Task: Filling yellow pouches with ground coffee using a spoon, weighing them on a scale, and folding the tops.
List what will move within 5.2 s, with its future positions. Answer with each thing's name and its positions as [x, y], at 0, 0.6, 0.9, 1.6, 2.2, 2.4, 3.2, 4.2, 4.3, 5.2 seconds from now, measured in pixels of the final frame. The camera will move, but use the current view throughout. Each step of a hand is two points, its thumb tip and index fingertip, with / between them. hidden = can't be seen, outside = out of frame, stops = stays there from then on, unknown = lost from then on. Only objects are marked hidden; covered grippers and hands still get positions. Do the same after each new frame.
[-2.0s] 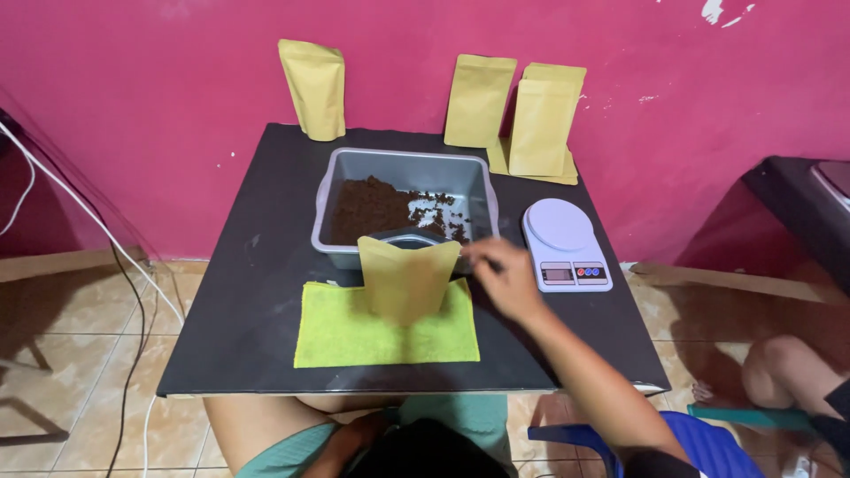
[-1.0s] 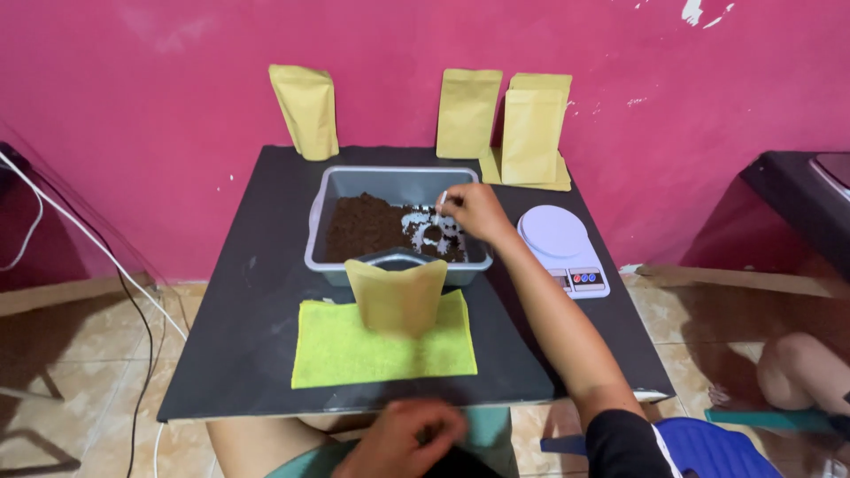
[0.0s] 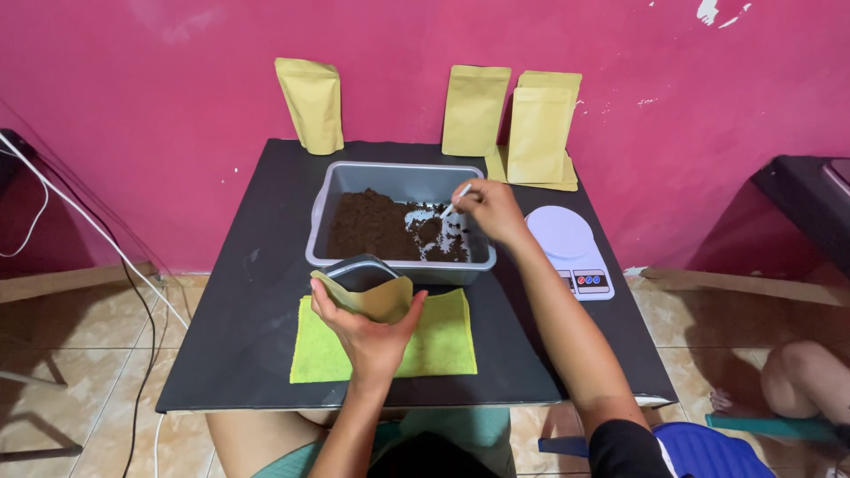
open yellow pouch: [368, 292] [372, 291] [374, 290] [376, 290] [374, 287] [375, 288] [374, 287] [372, 287] [372, 284] [398, 261]
white plastic spoon: [450, 207] [450, 212] [445, 230] [444, 235] [447, 218] [451, 213] [448, 228] [461, 204] [463, 202] [466, 168]
left hand: [421, 297]/[313, 279] [424, 303]/[327, 290] [428, 305]/[331, 289] [431, 308]/[331, 290] [429, 307]/[330, 286] [429, 308]/[331, 286] [429, 307]/[331, 285] [434, 299]/[325, 276] [435, 288]/[325, 265] [444, 250]/[392, 231]
right hand: [455, 205]/[451, 199] [457, 211]/[451, 207] [447, 228]/[441, 228] [448, 233]/[439, 234] [455, 210]/[448, 210] [463, 202]/[458, 200] [453, 223]/[444, 223] [476, 191]/[472, 188] [478, 188]/[474, 185] [492, 147]/[488, 147]

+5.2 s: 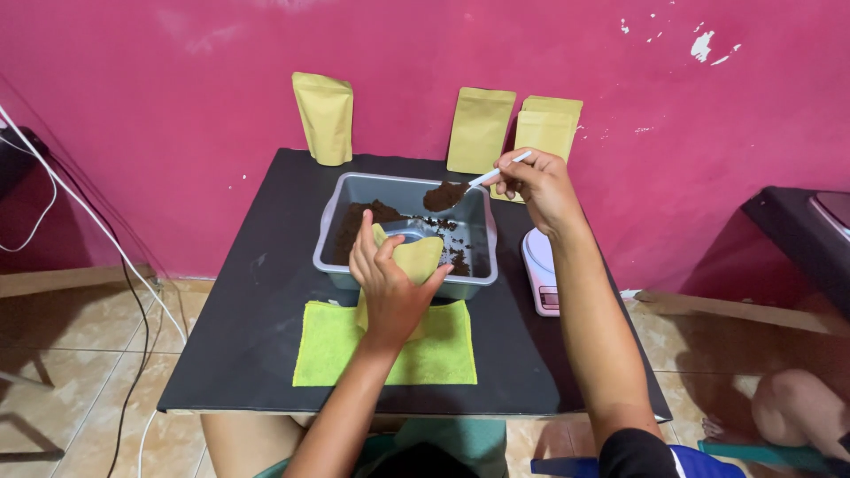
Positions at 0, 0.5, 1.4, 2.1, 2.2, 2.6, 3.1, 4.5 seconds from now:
open yellow pouch: [406, 270] [405, 270] [406, 269] [393, 296] [396, 297] [389, 299] [389, 299] [413, 302]
white plastic spoon: [477, 182] [449, 194] [426, 217] [471, 219] [469, 239] [476, 255] [482, 276] [482, 276]
left hand: [452, 261]/[402, 240] [453, 264]/[408, 240] [454, 265]/[405, 242] [433, 324]/[365, 292] [427, 336]/[356, 300] [423, 344]/[352, 301] [421, 343]/[351, 297] [380, 344]/[359, 299]
right hand: [502, 163]/[498, 163] [472, 174]/[468, 172] [430, 224]/[421, 221] [483, 218]/[478, 212] [475, 237]/[473, 232] [481, 250]/[481, 247] [491, 235]/[505, 239] [439, 322]/[442, 340]

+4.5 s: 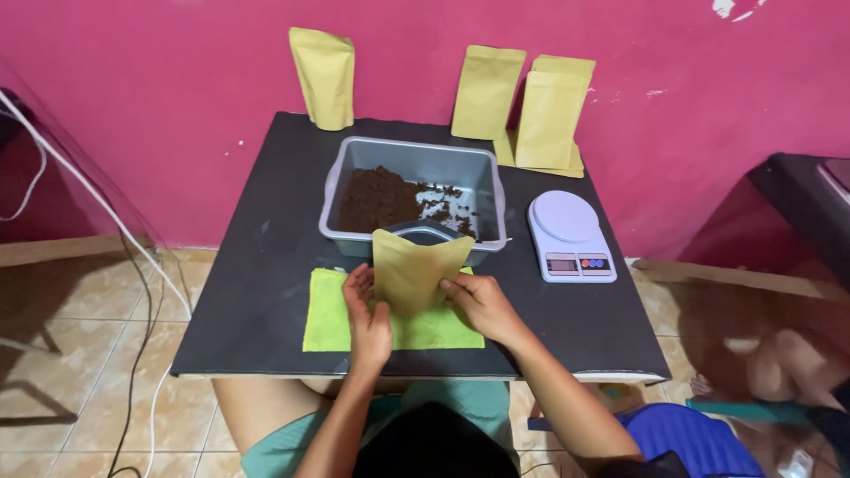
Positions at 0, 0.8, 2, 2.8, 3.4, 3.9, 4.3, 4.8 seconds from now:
open yellow pouch: [417, 270] [614, 166] [595, 176] stops
left hand: [386, 311]/[364, 266] [381, 304]/[362, 269] [384, 300]/[366, 271] [410, 312]/[410, 297] [413, 311]/[411, 298] [461, 326]/[448, 291] [461, 319]/[450, 289] [189, 344]/[135, 351]
right hand: [445, 286]/[448, 304] [630, 182]/[616, 186] [641, 224]/[646, 205] [609, 256]/[606, 249] [610, 256]/[608, 248] [609, 252]/[608, 247] [612, 253]/[611, 249] [615, 260]/[621, 253]

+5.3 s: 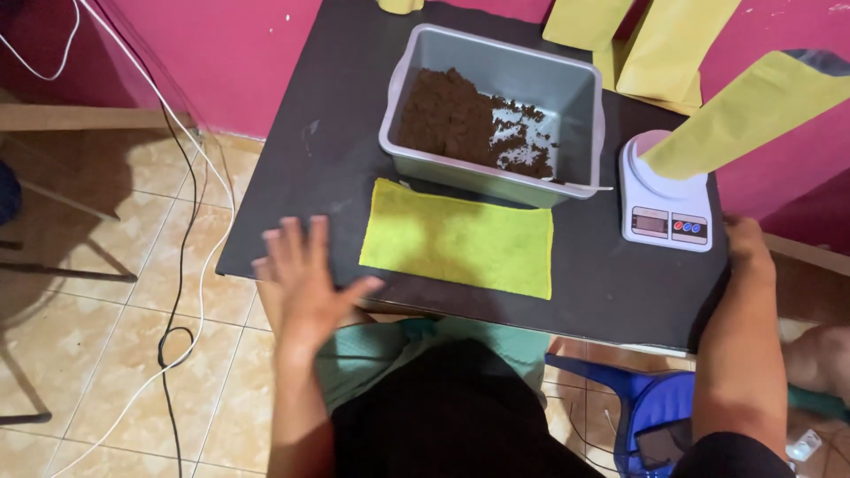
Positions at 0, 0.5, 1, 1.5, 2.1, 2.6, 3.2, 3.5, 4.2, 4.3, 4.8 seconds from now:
open yellow pouch: [744, 116] [744, 116] [744, 116] [744, 116] [758, 104] [813, 148] [552, 227] [528, 224] [507, 227] stops
gray plastic tub of ground coffee: [493, 114] [493, 114] [510, 126] [488, 127] [510, 111] stops
yellow-green cloth: [458, 240] [458, 240] [458, 240] [458, 240] [470, 239] [490, 248] [498, 250] [496, 258] stops
left hand: [374, 282]/[312, 221] [277, 239]/[255, 221] [456, 194]/[441, 117] [436, 187]/[403, 115] [416, 239]/[389, 206] [444, 255]/[413, 212] [448, 255]/[431, 219] [472, 266]/[469, 245] [459, 246]/[457, 245] [458, 249]/[454, 247] [454, 255]/[451, 252]
right hand: [712, 226]/[721, 220] [709, 230]/[714, 226] [724, 240]/[731, 231] [736, 186]/[796, 177] [669, 122]/[801, 120] [684, 181]/outside [501, 265]/[611, 224] [539, 262]/[552, 235] [533, 263]/[531, 268] [531, 265]/[529, 267] [526, 269]/[528, 262]

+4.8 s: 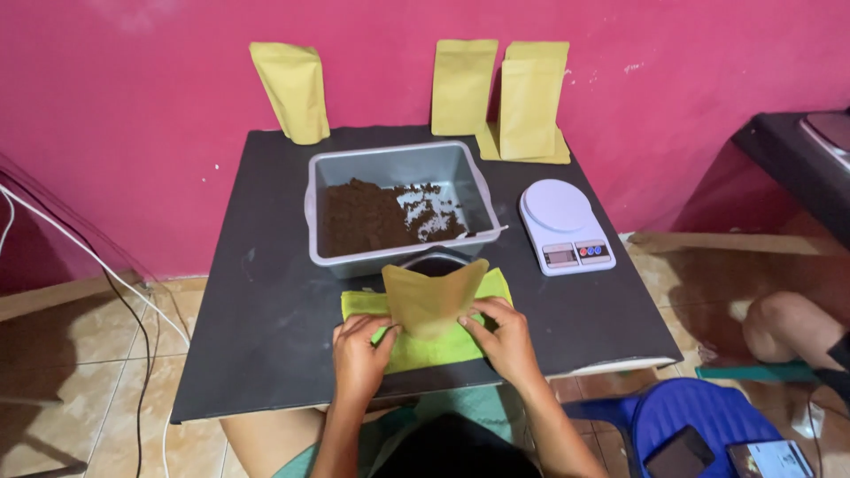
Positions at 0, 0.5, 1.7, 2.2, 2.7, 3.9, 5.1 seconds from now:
open yellow pouch: [433, 293] [455, 270] [439, 289] [429, 293] [428, 298] [432, 283] [449, 262]
left hand: [398, 328]/[395, 326] [399, 293]/[394, 297] [392, 323]/[390, 316] [394, 328]/[391, 324] [396, 337]/[391, 331] [394, 315]/[395, 313] [398, 287]/[395, 292]
right hand: [463, 323]/[464, 316] [482, 284]/[479, 286] [467, 313]/[469, 307] [464, 321]/[465, 317] [460, 326]/[462, 318] [464, 306]/[462, 312] [477, 280]/[473, 281]

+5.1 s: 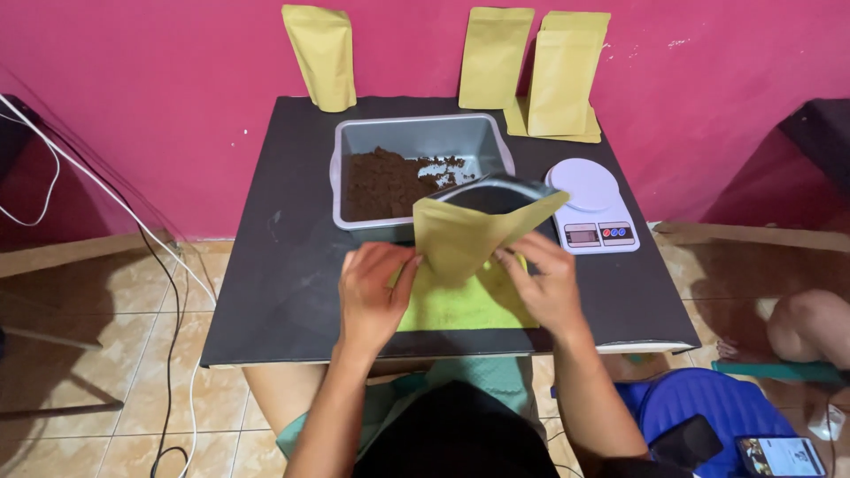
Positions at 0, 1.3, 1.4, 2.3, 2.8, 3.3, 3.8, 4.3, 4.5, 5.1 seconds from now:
open yellow pouch: [475, 230] [458, 269] [456, 266] [458, 268] [481, 213] [458, 264] [459, 267] [461, 270] [474, 218] [461, 276]
left hand: [421, 258]/[418, 262] [419, 296]/[417, 297] [418, 296]/[417, 297] [420, 285]/[418, 283] [421, 239]/[415, 242] [423, 307]/[418, 298] [428, 307]/[416, 280] [424, 299]/[424, 295] [421, 269]/[421, 264] [419, 304]/[414, 295]
right hand: [500, 255]/[495, 255] [485, 291]/[482, 296] [483, 290]/[482, 295] [486, 289]/[482, 290] [506, 244]/[502, 248] [483, 294]/[483, 289] [484, 294]/[482, 292] [484, 289]/[482, 294] [497, 264]/[495, 265] [480, 299]/[486, 293]

